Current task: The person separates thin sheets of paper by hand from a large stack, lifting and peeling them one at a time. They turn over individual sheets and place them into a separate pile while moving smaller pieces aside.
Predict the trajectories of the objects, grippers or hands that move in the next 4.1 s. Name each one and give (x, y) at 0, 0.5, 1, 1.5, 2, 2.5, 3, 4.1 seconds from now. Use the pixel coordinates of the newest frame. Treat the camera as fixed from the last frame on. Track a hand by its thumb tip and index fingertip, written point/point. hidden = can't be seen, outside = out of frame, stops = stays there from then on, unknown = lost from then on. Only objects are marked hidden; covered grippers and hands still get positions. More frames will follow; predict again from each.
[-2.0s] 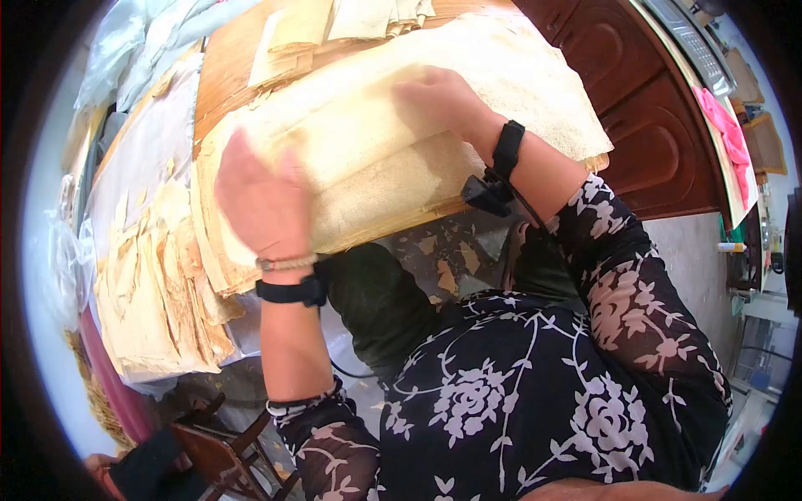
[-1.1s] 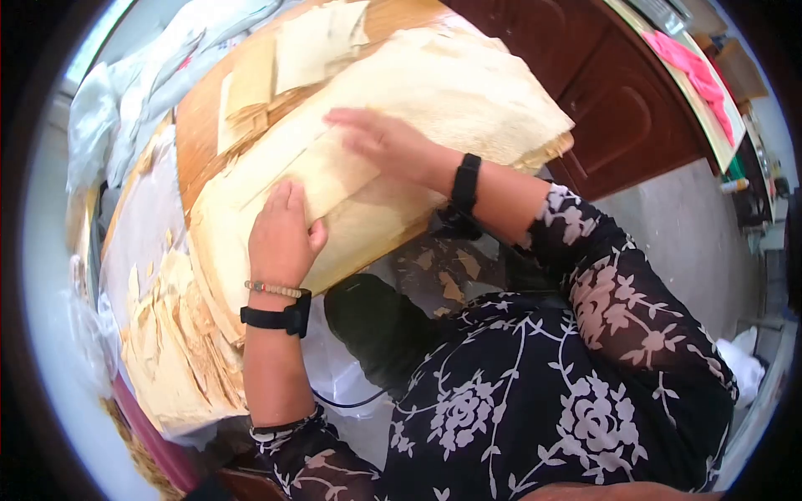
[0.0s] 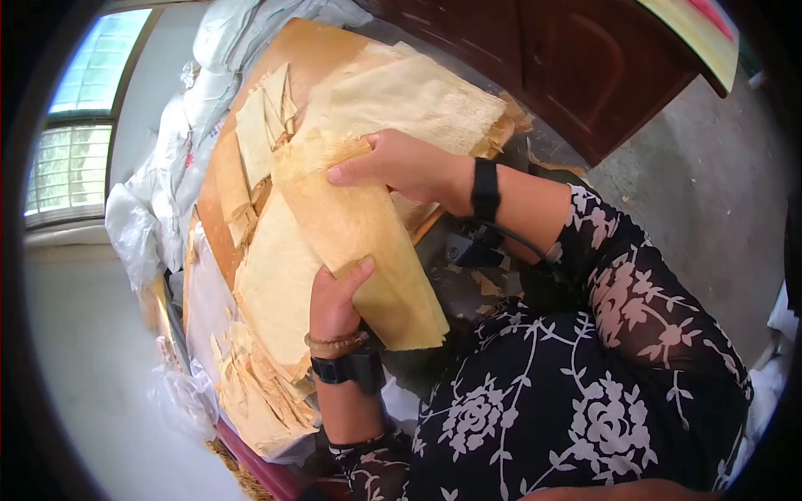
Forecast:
folded yellowish sheet: (358, 238) (409, 290) (411, 295) (368, 301) (326, 302) (338, 248) (228, 127) (229, 185)
left hand: (369, 262)/(362, 236) (409, 279)/(405, 250) (411, 306)/(401, 271) (353, 294)/(350, 271) (295, 301)/(291, 283) (339, 289)/(337, 267) (240, 145)/(229, 142) (314, 375)/(320, 358)
right hand: (331, 180)/(317, 172) (365, 231)/(360, 211) (368, 112)/(379, 112) (319, 217)/(337, 224) (321, 227)/(321, 235) (297, 202)/(299, 211) (325, 215)/(321, 212) (415, 334)/(403, 331)

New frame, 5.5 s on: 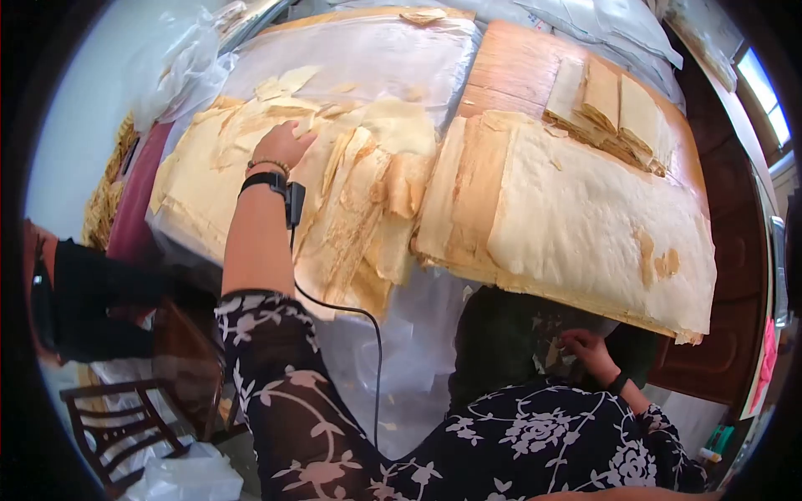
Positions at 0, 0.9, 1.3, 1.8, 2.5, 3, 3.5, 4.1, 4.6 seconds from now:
large cream sheet: (601, 225) (601, 225) (601, 225) (601, 225) (601, 225) (601, 225) (601, 225) (601, 225) (647, 255)
ragged tan textured sheet piece: (213, 163) (213, 163) (213, 163) (213, 163) (239, 108) outside (690, 226) (696, 281) (670, 252)
orange-brown torn sheet piece: hidden (339, 127) (386, 153) stops
left hand: (312, 135)/(296, 123) (281, 149)/(285, 156) (267, 163)/(258, 147) (277, 137)/(274, 138) (219, 124)/(213, 125) outside (709, 156)/(700, 167) (694, 285)/(710, 260) (664, 302)/(676, 278)
right hand: (568, 343)/(562, 339) (564, 340)/(557, 339) (575, 338)/(568, 336) (568, 333)/(565, 330) (568, 343)/(562, 342) (569, 352)/(558, 342) (621, 380)/(615, 370) (714, 345)/(713, 340) (728, 319)/(724, 309)

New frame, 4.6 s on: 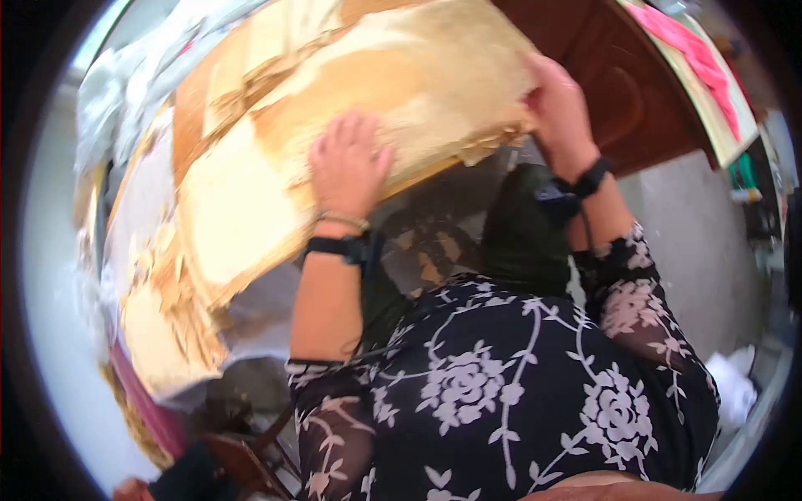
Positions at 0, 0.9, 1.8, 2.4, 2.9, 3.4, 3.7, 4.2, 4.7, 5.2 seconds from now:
large cream sheet: (382, 113) (344, 121) (327, 79) (318, 149) (311, 149) (317, 135) (322, 123) (337, 133) (338, 144) (332, 153)
left hand: (394, 149)/(379, 115) (261, 196)/(245, 179) (322, 158)/(314, 138) (226, 213)/(221, 196) (222, 220)/(207, 204) (242, 217)/(226, 194) (258, 236)/(244, 211) (334, 215)/(334, 212) (272, 203)/(279, 184) (245, 250)/(245, 238)
right hand: (532, 62)/(517, 58) (473, 92)/(466, 87) (282, 147)/(274, 120) (251, 161)/(232, 129) (299, 168)/(286, 142) (304, 149)/(312, 145) (311, 127)/(316, 119) (359, 186)/(338, 182) (420, 205)/(361, 189) (387, 194)/(354, 186)

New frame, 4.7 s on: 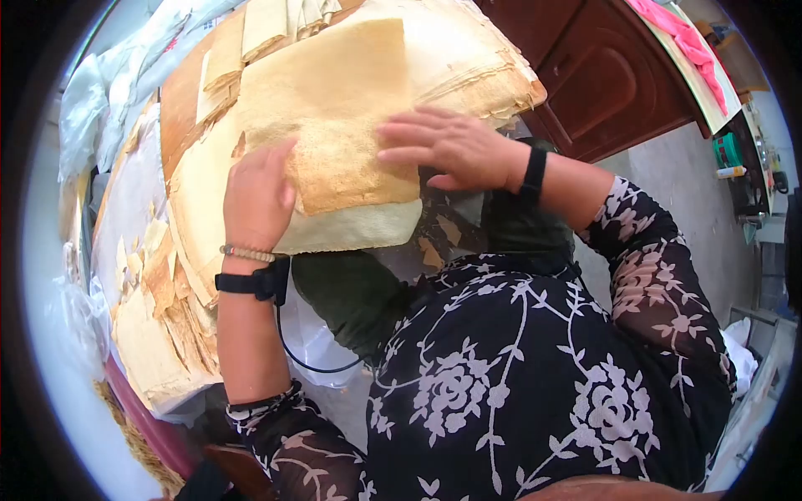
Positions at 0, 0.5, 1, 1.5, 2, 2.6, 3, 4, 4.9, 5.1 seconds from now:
large cream sheet: (332, 132) (326, 140) (310, 161) (285, 197) (294, 187) outside (367, 108) (304, 127) (319, 128) (318, 122)
left hand: (283, 178)/(291, 158) (252, 230)/(254, 216) (267, 260)/(266, 243) (296, 275)/(301, 248) (282, 263)/(272, 243) (168, 69)/(234, 2) (350, 224)/(374, 189) (270, 174)/(263, 178) (282, 202)/(284, 185) (271, 178)/(276, 179)
right hand: (437, 175)/(384, 157) (404, 165)/(373, 156) (390, 175)/(356, 171) (360, 226)/(326, 211) (351, 182)/(329, 156) (278, 81)/(287, 34) (446, 117)/(440, 76) (376, 100)/(397, 94) (417, 101)/(405, 91) (393, 74)/(399, 79)

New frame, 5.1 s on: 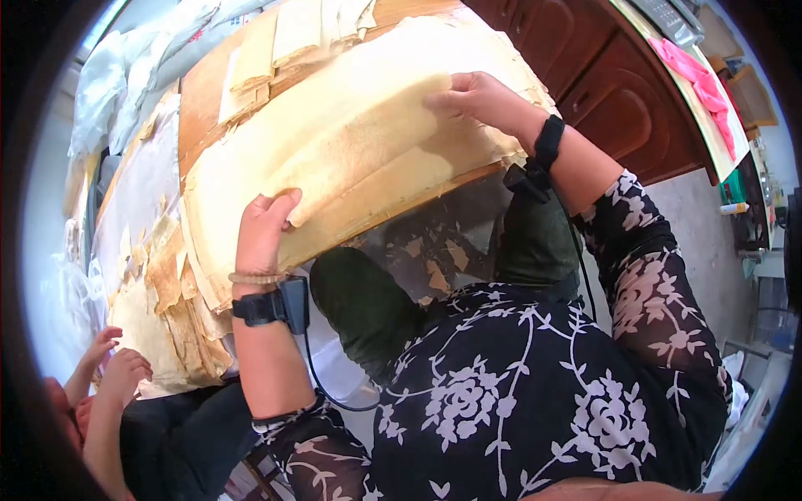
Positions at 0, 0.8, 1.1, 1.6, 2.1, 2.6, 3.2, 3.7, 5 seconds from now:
large cream sheet: (363, 148) (368, 144) (377, 138) (384, 126) (399, 53) (360, 3) (274, 31) (261, 61) (261, 61)
left hand: (299, 193)/(303, 194) (319, 163)/(280, 140) (378, 181)/(344, 133) (360, 179)/(358, 133) (356, 115)/(374, 70) (332, 50)/(339, 20) (291, 51)/(266, 48) (460, 268)/(465, 257) (438, 291)/(436, 281)
right hand: (431, 103)/(435, 108) (358, 163)/(345, 130) (366, 164)/(352, 132) (401, 132)/(395, 91) (482, 52)/(480, 36) (465, 77)/(466, 62) (462, 79)/(462, 59) (500, 74)/(492, 63) (545, 193)/(540, 185)

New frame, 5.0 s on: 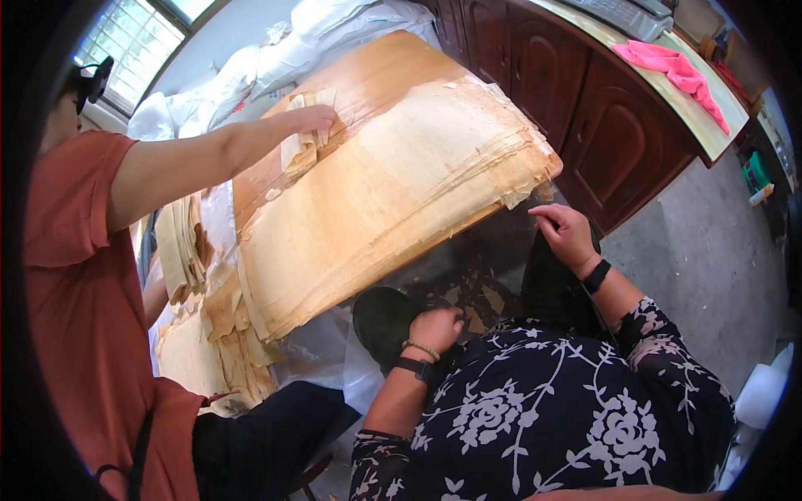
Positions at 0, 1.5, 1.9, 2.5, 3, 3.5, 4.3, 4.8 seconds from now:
left hand: (461, 324)/(461, 316) (463, 322)/(462, 315) (461, 321)/(460, 317) (460, 319)/(460, 315) (459, 323)/(456, 313) (463, 365)/(463, 353) (458, 362)/(455, 350) (452, 353)/(451, 343)
right hand: (541, 221)/(536, 215) (543, 219)/(538, 214) (542, 219)/(535, 213) (545, 216)/(539, 210) (552, 218)/(545, 214) (566, 220)/(557, 211) (545, 217)/(538, 210) (517, 220)/(513, 216)

